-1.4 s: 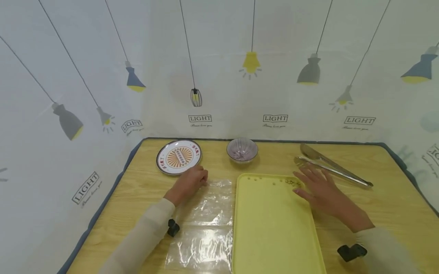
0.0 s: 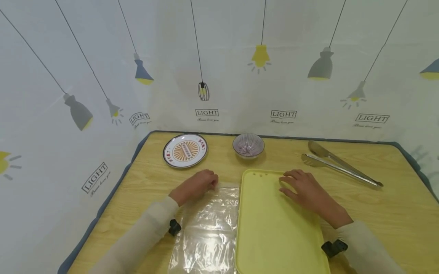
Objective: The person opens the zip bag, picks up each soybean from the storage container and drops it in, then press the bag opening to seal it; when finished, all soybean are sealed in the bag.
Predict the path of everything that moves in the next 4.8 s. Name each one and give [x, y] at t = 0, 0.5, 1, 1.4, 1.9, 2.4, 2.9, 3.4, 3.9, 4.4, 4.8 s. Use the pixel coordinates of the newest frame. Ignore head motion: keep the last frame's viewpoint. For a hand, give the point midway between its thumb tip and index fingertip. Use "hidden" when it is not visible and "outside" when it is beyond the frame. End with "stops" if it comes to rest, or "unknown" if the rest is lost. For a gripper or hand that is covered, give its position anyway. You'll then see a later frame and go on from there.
clear plastic zip bag: [208, 228] [205, 229] [208, 225] [212, 202] [212, 208] [213, 201] stops
small tan soybean: [280, 180] [280, 180] [280, 180] [280, 180] [280, 180] [280, 180] [280, 180] [280, 180] [278, 177] [273, 173] [245, 158]
left hand: [215, 185] [213, 180] [212, 175] [211, 183] [218, 178] [213, 178] [214, 178] [214, 175] stops
right hand: [278, 182] [279, 182] [282, 183] [284, 183] [283, 184] [285, 183] [284, 181] [278, 178] [277, 178] [272, 173] [245, 161]

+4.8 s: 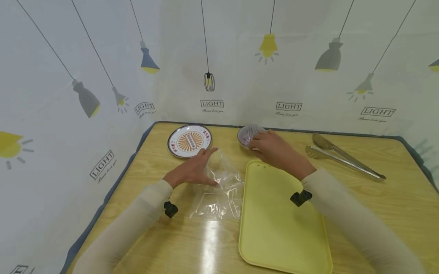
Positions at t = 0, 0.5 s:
small tan soybean: [251, 149] [217, 156]
right hand: [250, 152] [218, 156]

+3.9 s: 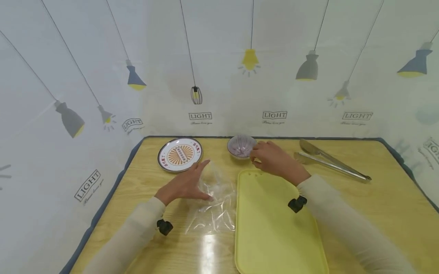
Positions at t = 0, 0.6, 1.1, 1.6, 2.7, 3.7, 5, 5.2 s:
small tan soybean: [252, 161] [212, 167] [207, 173] hidden hidden hidden hidden hidden
small tan soybean: [255, 176] hidden hidden hidden [256, 176] [249, 164] [208, 174] hidden
right hand: [252, 162] [214, 167] [208, 173] [232, 162] [256, 172] [251, 163] [209, 174] [212, 171]

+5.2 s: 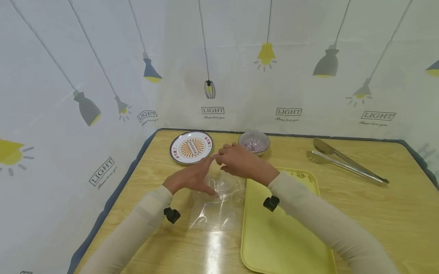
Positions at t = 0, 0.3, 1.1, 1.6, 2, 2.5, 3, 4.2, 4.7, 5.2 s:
clear plastic zip bag: [218, 198] [219, 197] [222, 192] stops
small tan soybean: [259, 171] [259, 171] [259, 171] [257, 168] [258, 163] [237, 159] [223, 158] hidden hidden hidden
right hand: [222, 166] [237, 157] [261, 168] [261, 168] [257, 163] [239, 159] [224, 158] [271, 166] stops

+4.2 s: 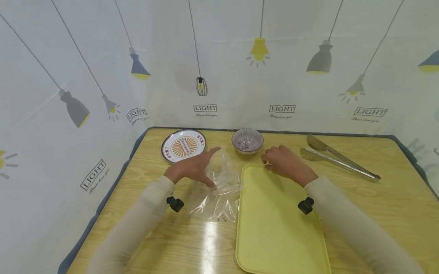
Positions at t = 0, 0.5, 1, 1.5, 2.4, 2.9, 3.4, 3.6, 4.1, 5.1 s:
small tan soybean: [265, 167] [263, 167] [265, 166] [250, 153] [217, 158] hidden hidden hidden hidden hidden
small tan soybean: hidden hidden hidden hidden hidden [285, 170] [285, 170] [285, 170] [286, 169] [258, 152]
right hand: [265, 164] [266, 167] [267, 167] [254, 154] [220, 159] [250, 148] [279, 165] [285, 168] [288, 167] [261, 155]

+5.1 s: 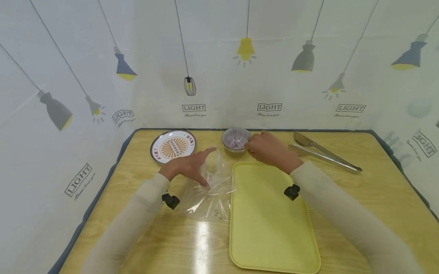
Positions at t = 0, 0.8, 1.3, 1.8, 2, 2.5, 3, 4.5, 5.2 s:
small tan soybean: [248, 150] [212, 157] hidden hidden hidden hidden hidden hidden hidden
small tan soybean: [282, 170] [282, 170] [282, 170] [282, 170] [282, 170] [281, 167] [278, 166] [218, 153] [215, 155]
right hand: [251, 153] [212, 157] [225, 155] [256, 153] [269, 159] [282, 166] [279, 166] [220, 153] [218, 156]

